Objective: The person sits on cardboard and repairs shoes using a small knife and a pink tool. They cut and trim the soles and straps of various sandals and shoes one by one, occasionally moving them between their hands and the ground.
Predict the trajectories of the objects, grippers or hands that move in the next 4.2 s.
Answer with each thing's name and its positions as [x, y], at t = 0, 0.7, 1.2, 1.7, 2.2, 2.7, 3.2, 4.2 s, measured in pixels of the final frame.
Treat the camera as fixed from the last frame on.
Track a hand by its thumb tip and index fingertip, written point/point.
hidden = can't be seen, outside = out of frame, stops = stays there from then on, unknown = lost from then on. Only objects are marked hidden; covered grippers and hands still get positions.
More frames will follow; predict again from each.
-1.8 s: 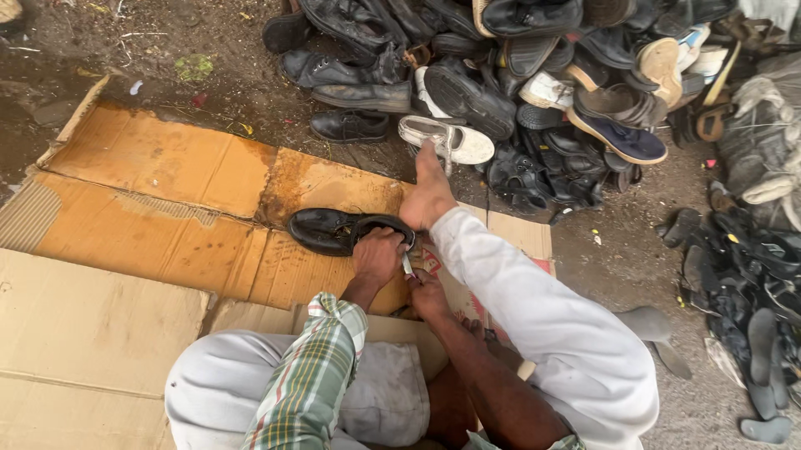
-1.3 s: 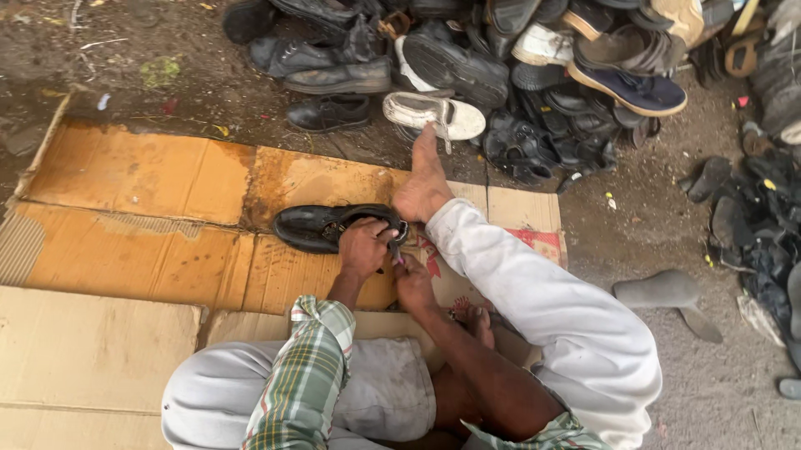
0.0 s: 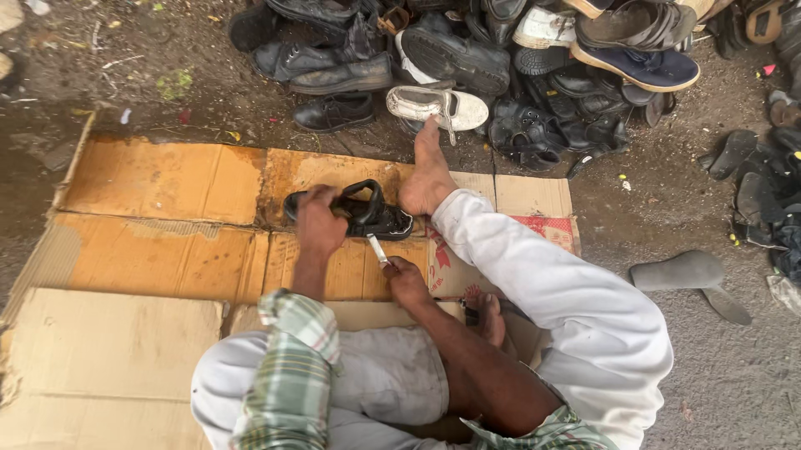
black leather shoe (upper): [350, 210] [357, 228] [361, 227] [363, 233] [365, 230] [365, 230] [364, 232] [365, 250]
knife with pink handle: [382, 256] [404, 246] [398, 239] [391, 254] [390, 256] [395, 274] [390, 279] [375, 347]
left hand: [335, 219]/[338, 192] [387, 240]/[375, 244] [383, 237]/[373, 241] [380, 241]/[370, 247] [380, 238]/[372, 244] [380, 237]/[371, 247] [380, 237]/[371, 247] [351, 230]/[351, 227]
right hand: [400, 177]/[436, 121] [424, 109]/[412, 129] [399, 219]/[414, 187] [393, 256]/[390, 256] [392, 258]/[391, 256] [397, 280]/[396, 278] [391, 281]/[391, 281] [405, 183]/[440, 123]

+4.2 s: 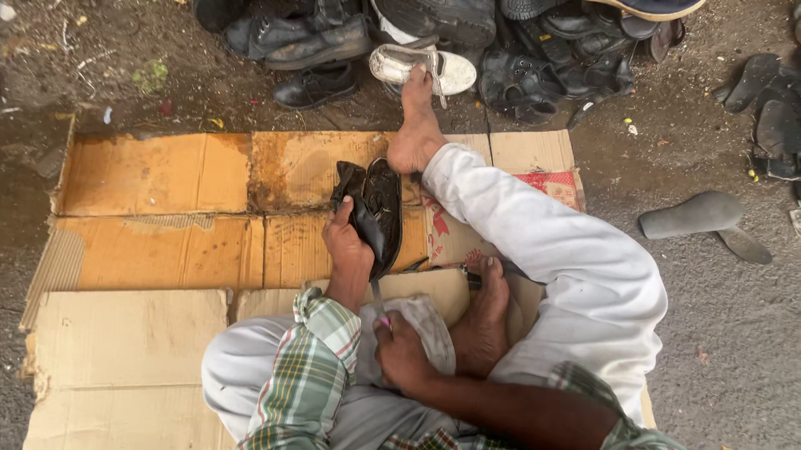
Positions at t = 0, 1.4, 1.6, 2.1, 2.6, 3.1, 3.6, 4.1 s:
black leather shoe (upper): [364, 217] [344, 213] [342, 215] [316, 230] [272, 240] [292, 226] [264, 205] [352, 201]
knife with pink handle: [382, 312] [368, 214] [379, 240] [374, 277] [385, 294] [440, 251] [424, 222] [415, 203]
left hand: [346, 198]/[347, 196] [352, 224]/[328, 195] [346, 229]/[328, 205] [321, 223]/[303, 214] [270, 228]/[247, 246] [294, 211]/[268, 214] [295, 207]/[267, 206] [370, 211]/[359, 194]
right hand: [396, 143]/[427, 71] [384, 122]/[433, 82] [410, 75]/[434, 86] [394, 139]/[438, 79] [408, 150]/[438, 73] [397, 142]/[433, 67] [405, 143]/[433, 67] [426, 210]/[434, 200]

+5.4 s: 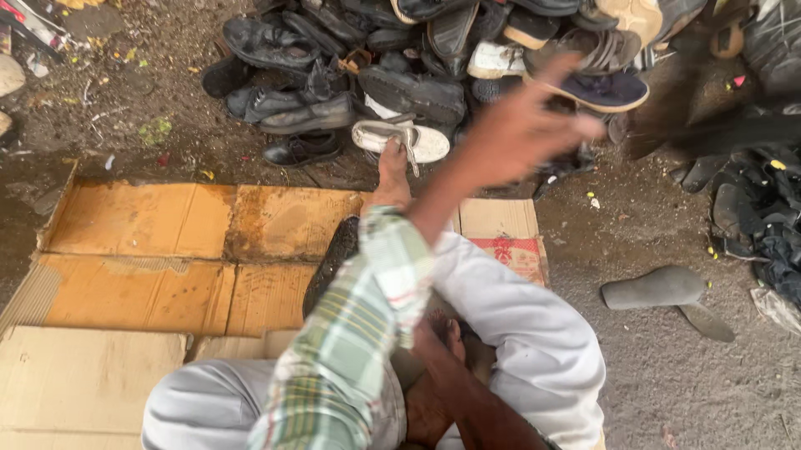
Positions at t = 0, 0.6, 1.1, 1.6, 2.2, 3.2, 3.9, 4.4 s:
black shoe sole: [330, 265] [355, 260] [342, 257] outside hidden hidden hidden hidden
knife with pink handle: hidden [396, 257] [397, 250] [404, 251] [375, 182] [285, 239] [353, 308] [359, 312]
white strap shoe: [400, 140] [400, 140] [400, 140] [400, 140] [400, 140] [277, 210] [301, 223] [299, 218]
left hand: [586, 135]/[565, 60] [322, 265]/[332, 286] [322, 263]/[338, 270] outside [282, 228]/[270, 219] [195, 252]/[190, 245] [298, 258]/[294, 234] [299, 256]/[291, 230]
right hand: [387, 287]/[378, 290] [388, 276]/[387, 277] [391, 273]/[399, 257] [377, 238]/[396, 223] [366, 195]/[372, 191] [267, 249]/[273, 240] [349, 203]/[397, 150] [358, 197]/[395, 144]

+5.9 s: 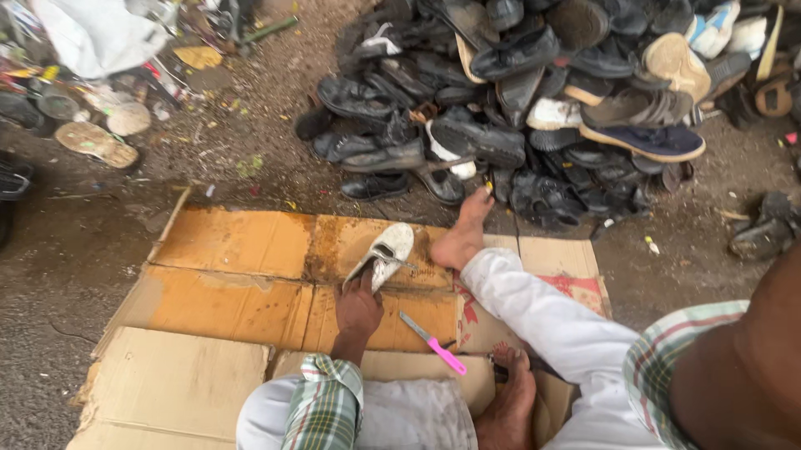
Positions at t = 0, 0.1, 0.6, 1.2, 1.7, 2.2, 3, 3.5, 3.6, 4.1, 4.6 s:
knife with pink handle: [433, 344] [433, 344] [433, 344] [433, 344] [417, 314] [410, 296] [414, 311] [418, 307] [418, 310] [414, 305] [422, 314]
white strap shoe: [382, 256] [383, 259] [385, 260] [382, 261] [383, 263] [388, 265] [391, 275] [399, 287] stops
left hand: [379, 296]/[369, 271] [379, 296]/[368, 273] [381, 298]/[368, 274] [377, 296]/[367, 273] [368, 295]/[371, 276] [370, 300]/[375, 282] [386, 299]/[389, 286] [395, 301]/[393, 297] [396, 301]/[393, 303] [399, 304]/[400, 302] [401, 304]/[401, 298]
right hand: [443, 244]/[471, 203] [443, 242]/[479, 200] [448, 249]/[472, 208] [446, 247]/[466, 216] [422, 322]/[424, 320] [412, 304]/[417, 306] [416, 318]/[421, 319] [422, 326]/[426, 327] [418, 326]/[424, 326] [416, 321]/[417, 315] [422, 328]/[422, 324]

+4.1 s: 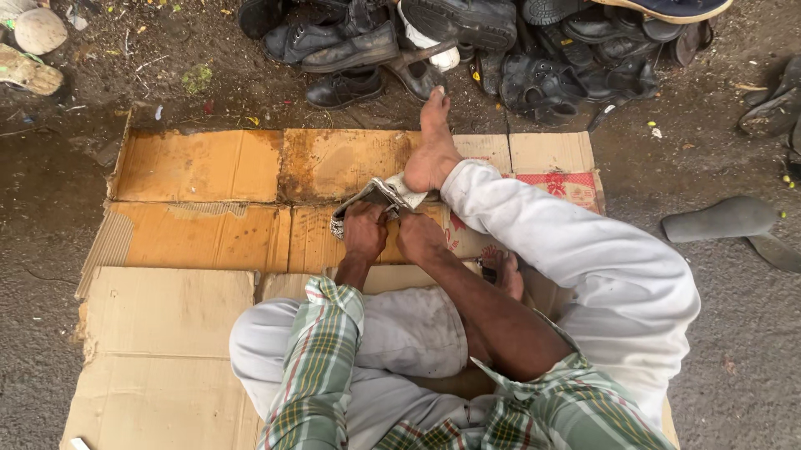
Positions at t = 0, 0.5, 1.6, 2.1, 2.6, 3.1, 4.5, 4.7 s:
knife with pink handle: [399, 214] [409, 222] [397, 246] [383, 278] [389, 281] [424, 303] [436, 275] [437, 269]
white strap shoe: [382, 199] [383, 200] [387, 202] [392, 206] [401, 210] [414, 213] [426, 195] [430, 201]
left hand: [385, 213]/[385, 211] [387, 213]/[387, 207] [385, 208]/[381, 202] [380, 202]/[377, 197] [387, 207]/[385, 205] [405, 258]/[407, 254] [443, 215]/[443, 217] [435, 211]/[438, 211]
right hand: [404, 229]/[405, 222] [412, 235]/[412, 230] [390, 237]/[388, 242] [379, 264]/[374, 277] [389, 285]/[378, 283] [413, 282]/[409, 289] [431, 282]/[434, 278] [431, 265]/[432, 267]

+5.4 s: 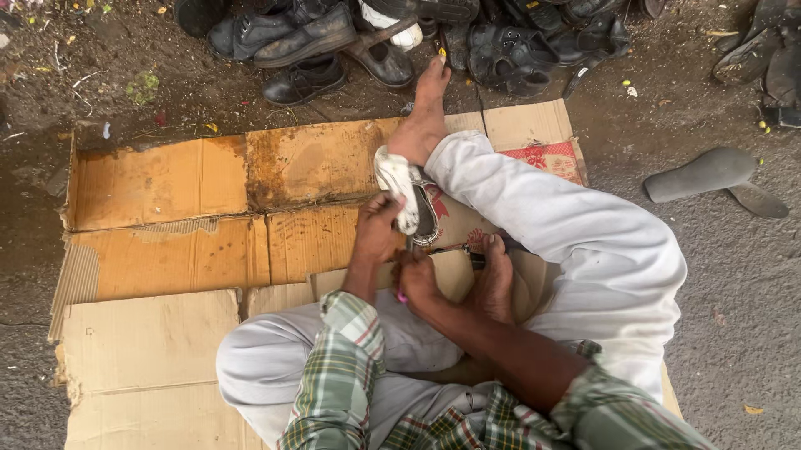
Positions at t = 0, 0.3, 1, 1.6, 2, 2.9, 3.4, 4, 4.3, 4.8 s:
knife with pink handle: [405, 269] [425, 284] [422, 235] [411, 236] [397, 239] [393, 276] [414, 267] [402, 218] [410, 222] [408, 237]
white strap shoe: [405, 195] [417, 204] [377, 214] [371, 226] [366, 227] [366, 227] [376, 228] [370, 194] [380, 201] [382, 194]
left hand: [391, 193]/[395, 190] [402, 240]/[422, 222] [397, 218]/[390, 216] [391, 211]/[383, 205] [388, 208]/[382, 202] [362, 204]/[360, 201] [377, 254]/[359, 242] [379, 221]/[373, 213] [389, 218]/[379, 220] [387, 210]/[383, 211]
right hand: [404, 253]/[397, 259] [419, 271]/[412, 280] [411, 235]/[415, 248] [405, 233]/[405, 243] [390, 240]/[392, 254] [396, 285]/[404, 294] [411, 273]/[418, 289] [401, 223]/[401, 238] [409, 222]/[406, 225] [409, 237]/[409, 237]

